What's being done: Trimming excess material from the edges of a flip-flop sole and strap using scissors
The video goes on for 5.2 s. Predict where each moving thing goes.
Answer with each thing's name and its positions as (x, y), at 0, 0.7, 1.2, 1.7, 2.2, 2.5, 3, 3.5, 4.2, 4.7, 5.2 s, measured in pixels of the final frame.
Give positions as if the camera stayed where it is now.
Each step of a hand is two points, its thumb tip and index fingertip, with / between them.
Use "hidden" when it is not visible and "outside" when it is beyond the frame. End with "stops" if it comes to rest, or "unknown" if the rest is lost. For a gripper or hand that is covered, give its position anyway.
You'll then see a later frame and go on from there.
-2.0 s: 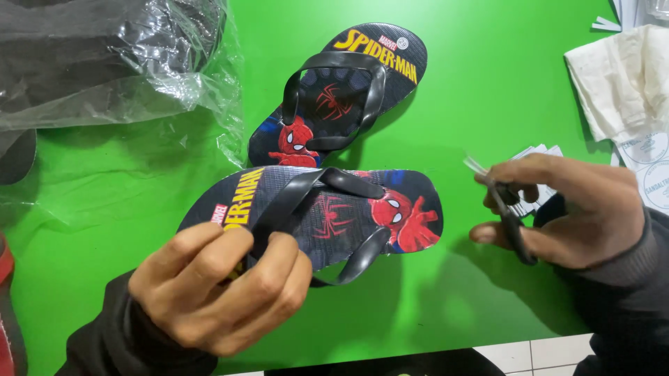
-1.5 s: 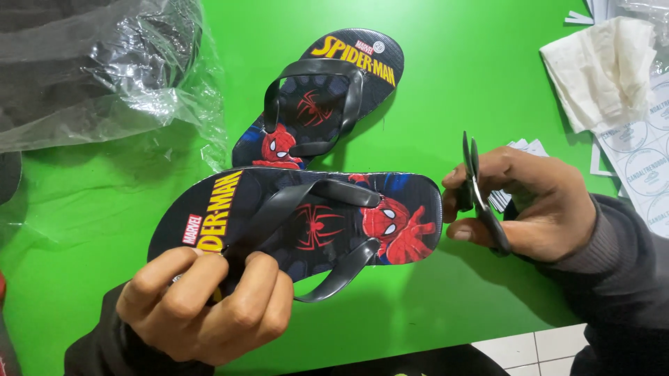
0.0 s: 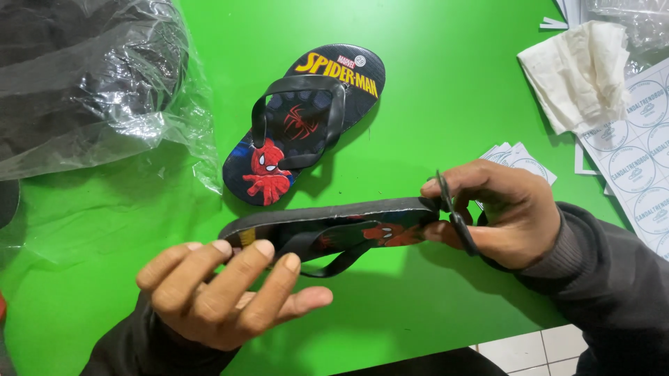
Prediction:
black Spider-Man flip-flop: (329, 228) (326, 241) (378, 315) (341, 246) (354, 228) (349, 230) (270, 218) (259, 203) (262, 191) (267, 200) (302, 217)
black-handled scissors: (455, 214) (437, 221) (425, 241) (445, 255) (409, 255) (403, 258) (434, 222) (411, 227) (399, 237) (402, 243) (434, 230)
left hand: (335, 295)/(288, 264) (327, 270)/(298, 222) (365, 329)/(392, 239) (318, 289)/(275, 215) (340, 294)/(305, 227) (338, 292)/(305, 227) (258, 264)/(182, 206) (218, 228)/(168, 177) (208, 219)/(178, 128) (211, 218)/(187, 133) (219, 228)/(218, 167)
right hand: (429, 232)/(435, 191) (423, 231)/(420, 198) (408, 269)/(400, 228) (448, 282)/(437, 216) (427, 272)/(414, 230) (419, 266)/(409, 235) (426, 239)/(437, 193) (416, 241)/(410, 203) (412, 241)/(400, 215) (406, 252)/(405, 220) (429, 233)/(431, 200)

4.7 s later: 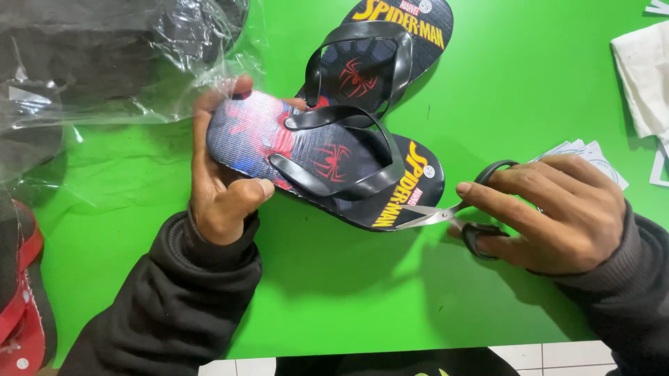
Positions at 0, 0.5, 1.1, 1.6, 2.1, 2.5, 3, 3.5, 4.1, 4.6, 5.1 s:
black Spider-Man flip-flop: (324, 163) (357, 183) (360, 173) (357, 194) (328, 210) (335, 213) (337, 214) (340, 211) (341, 211) (340, 212) (334, 215)
black-handled scissors: (460, 215) (498, 203) (469, 200) (471, 242) (457, 218) (455, 229) stops
left hand: (267, 179)/(244, 87) (275, 191)/(269, 127) (282, 183)/(279, 145) (411, 263)/(416, 216) (367, 217)/(361, 196) (341, 207)/(353, 212) (346, 207)/(356, 209) stops
right hand: (463, 225)/(466, 190) (490, 206)/(499, 170) (481, 195)/(473, 171) (472, 238)/(472, 216) (463, 247)/(452, 191) (460, 246)/(454, 202) (461, 248)/(451, 207) (462, 245)/(453, 206) (454, 244)/(455, 205) (470, 242)/(456, 208) (475, 246)/(457, 209)

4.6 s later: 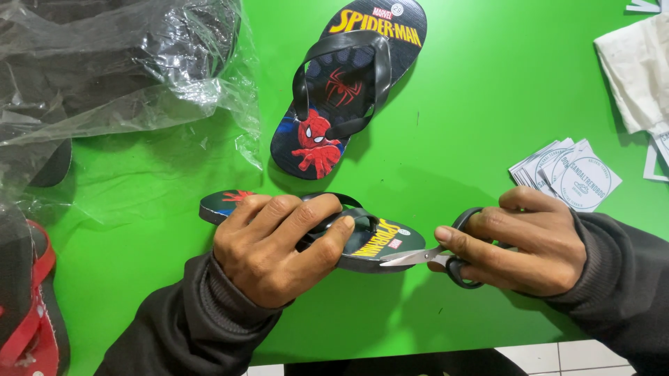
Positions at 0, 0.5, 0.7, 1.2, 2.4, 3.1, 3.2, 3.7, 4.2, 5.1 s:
black Spider-Man flip-flop: (324, 230) (319, 232) (315, 232) (310, 235) stops
black-handled scissors: (439, 255) (437, 255) (438, 255) (437, 258) (432, 262) (430, 266) (429, 266) (429, 266) (429, 267) (474, 221)
right hand: (455, 266)/(441, 230) (459, 270)/(443, 231) (453, 273)/(443, 233) (442, 275)/(440, 236) (445, 271)/(437, 239) (447, 278)/(437, 243) (448, 276)/(438, 243) (450, 279)/(434, 241) (452, 281)/(435, 245) (455, 264)/(456, 187)

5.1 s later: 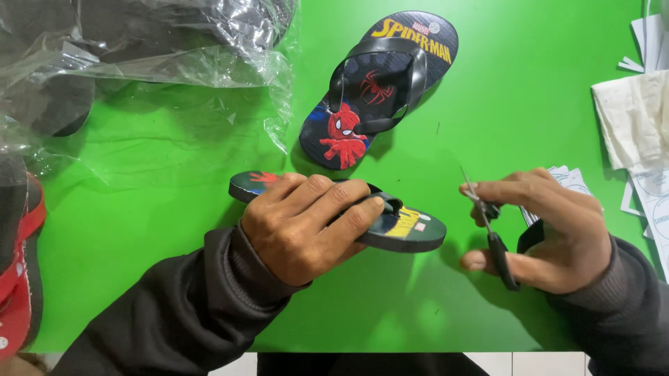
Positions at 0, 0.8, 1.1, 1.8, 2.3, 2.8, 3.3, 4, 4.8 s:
black Spider-Man flip-flop: (340, 214) (357, 236) (356, 226) (356, 221) (357, 221) (362, 213) (362, 209) (387, 193) (427, 216)
black-handled scissors: (487, 225) (468, 216) (464, 214) (469, 224) (472, 227) (479, 221) (460, 234) (487, 193) (472, 231)
left hand: (373, 213)/(379, 202) (380, 215)/(387, 193) (384, 287)/(380, 175) (375, 260)/(375, 177) (374, 253)/(377, 181) (393, 262)/(368, 162) (386, 250)/(331, 143) (350, 210)/(339, 173) (408, 256)/(388, 209)
right hand: (464, 263)/(473, 192) (442, 241)/(447, 198) (447, 240)/(456, 189) (468, 251)/(473, 210) (471, 261)/(474, 214) (468, 251)/(474, 200) (445, 275)/(443, 213) (461, 234)/(473, 178) (449, 267)/(467, 197)

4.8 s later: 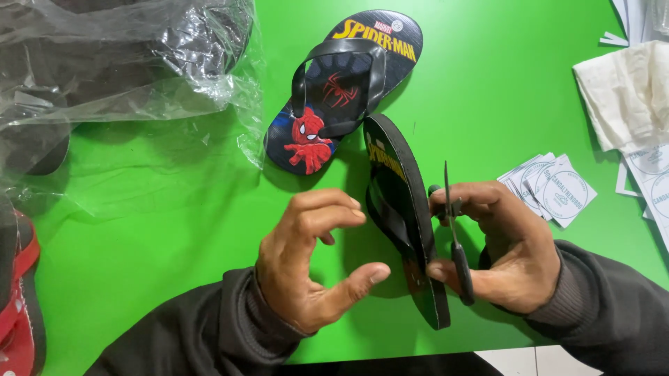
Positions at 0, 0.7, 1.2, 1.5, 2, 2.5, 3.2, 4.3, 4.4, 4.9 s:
black Spider-Man flip-flop: (408, 219) (395, 236) (384, 229) (394, 239) (390, 240) (391, 232) (392, 229) (367, 282) (366, 274) (351, 219)
black-handled scissors: (454, 232) (460, 232) (470, 222) (459, 244) (449, 258) (443, 254) (443, 258) (436, 277) (431, 268) (455, 194)
left hand: (381, 266)/(356, 220) (373, 243)/(343, 183) (347, 234)/(353, 210) (350, 242)/(361, 224) (341, 248)/(366, 244) (340, 243)/(366, 235) (344, 238)/(369, 235) (349, 293)/(342, 260) (343, 283)/(340, 248) (305, 224)/(309, 206)
right hand: (434, 270)/(446, 198) (442, 249)/(454, 212) (470, 256)/(473, 200) (467, 274)/(460, 221) (468, 266)/(451, 234) (468, 258)/(445, 231) (464, 262)/(449, 235) (440, 308)/(433, 254) (434, 301)/(431, 251) (443, 228)/(444, 166)

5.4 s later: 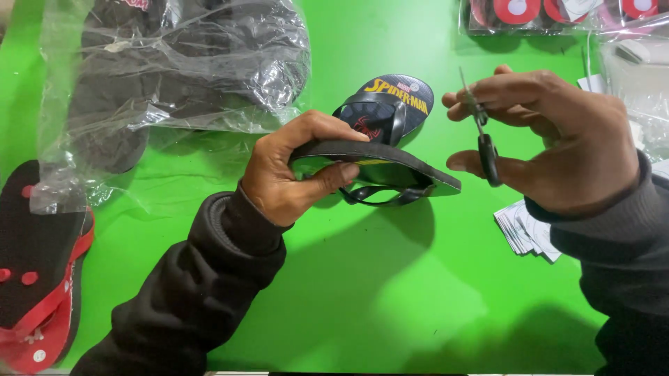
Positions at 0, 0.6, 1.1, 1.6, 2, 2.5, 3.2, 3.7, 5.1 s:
black Spider-Man flip-flop: (376, 165) (379, 208) (380, 219) (381, 220) (385, 230) (385, 228) (390, 235) (394, 238) (391, 258)
black-handled scissors: (482, 131) (449, 215) (442, 226) (443, 231) (446, 236) (446, 240) (447, 243) (453, 246) (455, 262)
left hand: (356, 165)/(359, 141) (334, 211)/(338, 185) (337, 217)/(344, 195) (339, 216)/(348, 199) (342, 223)/(352, 204) (342, 223)/(352, 204) (348, 229)/(358, 210) (353, 231)/(361, 214) (351, 247)/(365, 228)
right hand: (457, 164)/(474, 91) (451, 249)/(453, 198) (450, 257)/(443, 213) (453, 267)/(443, 216) (454, 269)/(447, 221) (454, 275)/(447, 222) (459, 281)/(447, 227) (466, 283)/(457, 236) (464, 302)/(459, 244)

